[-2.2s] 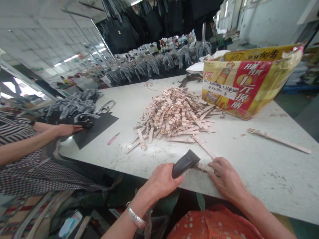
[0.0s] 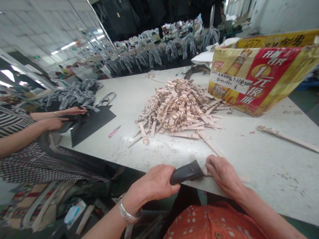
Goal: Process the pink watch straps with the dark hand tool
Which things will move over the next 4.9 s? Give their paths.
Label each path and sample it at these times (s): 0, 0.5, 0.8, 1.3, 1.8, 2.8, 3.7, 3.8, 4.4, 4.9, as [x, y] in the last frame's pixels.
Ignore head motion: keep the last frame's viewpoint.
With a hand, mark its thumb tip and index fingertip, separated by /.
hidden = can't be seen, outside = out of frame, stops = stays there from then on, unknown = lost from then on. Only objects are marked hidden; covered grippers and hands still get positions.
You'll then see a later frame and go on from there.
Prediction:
dark handheld trimmer: [185, 173] [189, 171] [187, 171] [184, 168] [185, 171] [182, 172] [181, 176] [184, 177] [197, 172] [197, 173]
pink strap with gold buckle: [221, 175] [221, 176] [221, 174] [221, 175] [221, 175] [243, 158] [282, 139] stops
pink strap with gold buckle: [210, 143] [210, 143] [210, 143] [210, 143] [210, 143] [210, 143] [219, 151] [225, 167] [233, 174] [230, 175]
left hand: [177, 186]/[172, 182] [181, 183]/[177, 178] [179, 183]/[175, 179] [177, 179]/[172, 177] [177, 183]/[173, 182] [176, 184]/[175, 185] [174, 191]/[171, 189] [177, 192]/[173, 190] [189, 183]/[184, 181] [188, 184]/[183, 180]
right hand: [207, 164]/[208, 168] [210, 164]/[210, 169] [216, 176]/[213, 169] [218, 178]/[213, 167] [218, 177]/[214, 174] [233, 156]/[231, 151] [219, 153]/[214, 149] [227, 166]/[220, 161] [223, 174]/[218, 173] [221, 173]/[216, 172]

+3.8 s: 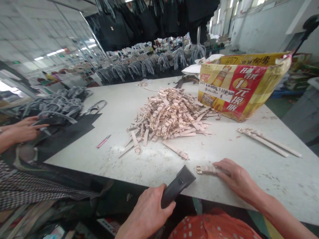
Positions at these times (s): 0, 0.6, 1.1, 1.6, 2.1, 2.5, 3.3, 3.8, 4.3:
dark handheld trimmer: [178, 186] [191, 180] [191, 180] [189, 180] [189, 181] [191, 179] [190, 171] [194, 171] [187, 179]
pink strap with gold buckle: [217, 172] [225, 178] [222, 179] [222, 181] [225, 181] [222, 180] [222, 180] [223, 181] [226, 185]
left hand: [171, 203]/[167, 201] [183, 192]/[179, 190] [182, 193]/[177, 189] [182, 194]/[177, 190] [181, 194]/[176, 190] [183, 192]/[178, 188] [183, 185]/[179, 184] [187, 185]/[183, 184] [179, 193]/[174, 190]
right hand: [219, 171]/[212, 167] [216, 179]/[211, 178] [214, 179]/[209, 178] [210, 178]/[213, 183] [208, 165]/[207, 169] [216, 181]/[212, 173] [217, 180]/[214, 173] [215, 181]/[212, 179] [216, 181]/[213, 186]

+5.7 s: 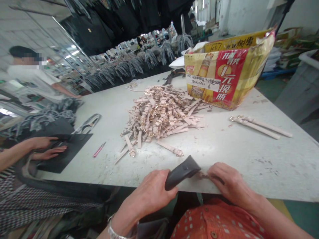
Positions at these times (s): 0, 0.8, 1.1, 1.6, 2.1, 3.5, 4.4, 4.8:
dark handheld trimmer: [181, 173] [190, 184] [199, 179] [191, 183] [184, 177] [155, 183] [169, 186] [177, 182]
pink strap with gold buckle: [217, 179] [220, 180] [221, 178] [220, 178] [219, 177] [261, 133] stops
pink strap with gold buckle: [170, 148] [170, 148] [170, 148] [170, 148] [170, 148] [170, 148] [205, 169] [209, 166]
left hand: [174, 188]/[170, 186] [179, 198]/[176, 195] [190, 191]/[185, 187] [182, 196]/[178, 194] [176, 191]/[173, 190] [152, 199]/[151, 194] [166, 205]/[162, 201] [171, 199]/[167, 195]
right hand: [212, 177]/[211, 182] [215, 179]/[210, 178] [218, 180]/[213, 167] [218, 180]/[213, 172] [218, 181]/[212, 172] [196, 144]/[184, 143] [190, 169]/[194, 174] [197, 169]/[193, 173]

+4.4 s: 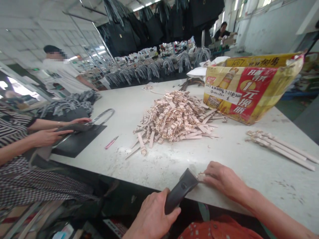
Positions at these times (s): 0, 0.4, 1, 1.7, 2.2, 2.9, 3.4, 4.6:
dark handheld trimmer: [180, 190] [188, 187] [189, 177] [193, 175] [189, 176] [187, 179] [188, 181] [198, 187]
pink strap with gold buckle: [217, 179] [222, 177] [227, 180] [226, 181] [222, 182] [223, 181] [224, 187] [229, 180]
left hand: [176, 209]/[171, 204] [183, 203]/[177, 199] [184, 191]/[179, 191] [187, 188]/[182, 186] [184, 191]/[178, 189] [183, 194]/[177, 192] [182, 195]/[177, 193] [188, 203]/[183, 199]
right hand: [204, 177]/[206, 182] [210, 178]/[206, 182] [212, 174]/[208, 174] [216, 178]/[213, 179] [214, 180]/[207, 178] [211, 178]/[208, 182] [211, 174]/[211, 178] [212, 172]/[213, 177]

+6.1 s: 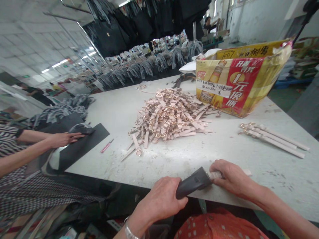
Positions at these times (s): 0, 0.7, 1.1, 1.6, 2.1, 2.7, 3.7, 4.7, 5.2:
dark handheld trimmer: [193, 183] [182, 187] [188, 185] [188, 183] [178, 182] [201, 185] [193, 193] [204, 196] [198, 200]
pink strap with gold buckle: [225, 175] [218, 178] [221, 178] [221, 179] [222, 182] [226, 185] [226, 189] [225, 186] [222, 186]
left hand: [184, 199]/[180, 196] [172, 202]/[169, 198] [178, 200]/[175, 195] [179, 199]/[176, 194] [170, 201]/[166, 197] [190, 200]/[184, 196] [182, 208]/[178, 205] [191, 215]/[190, 198] [187, 221]/[183, 202]
right hand: [217, 180]/[213, 177] [205, 181]/[200, 180] [207, 179]/[204, 183] [207, 179]/[204, 180] [212, 179]/[211, 186] [218, 181]/[218, 183] [219, 189]/[219, 192] [219, 186]/[222, 194] [218, 185]/[217, 188]

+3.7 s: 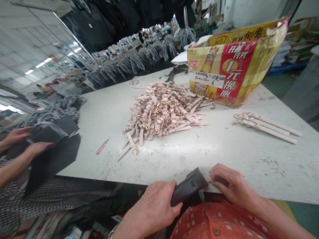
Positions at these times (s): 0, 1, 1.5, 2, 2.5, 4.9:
dark handheld trimmer: [188, 187] [200, 189] [194, 193] [190, 188] [197, 184] hidden
pink strap with gold buckle: [221, 181] [220, 177] [217, 177] [218, 177] [216, 172] hidden
left hand: [178, 203]/[174, 199] [187, 209]/[186, 192] [183, 214]/[180, 196] [177, 209]/[176, 198] [182, 206]/[182, 192] unknown
right hand: [214, 181]/[214, 184] [214, 178]/[217, 185] [214, 177]/[213, 180] [214, 178]/[213, 180] [211, 171]/[209, 175] [190, 123]/[181, 117]

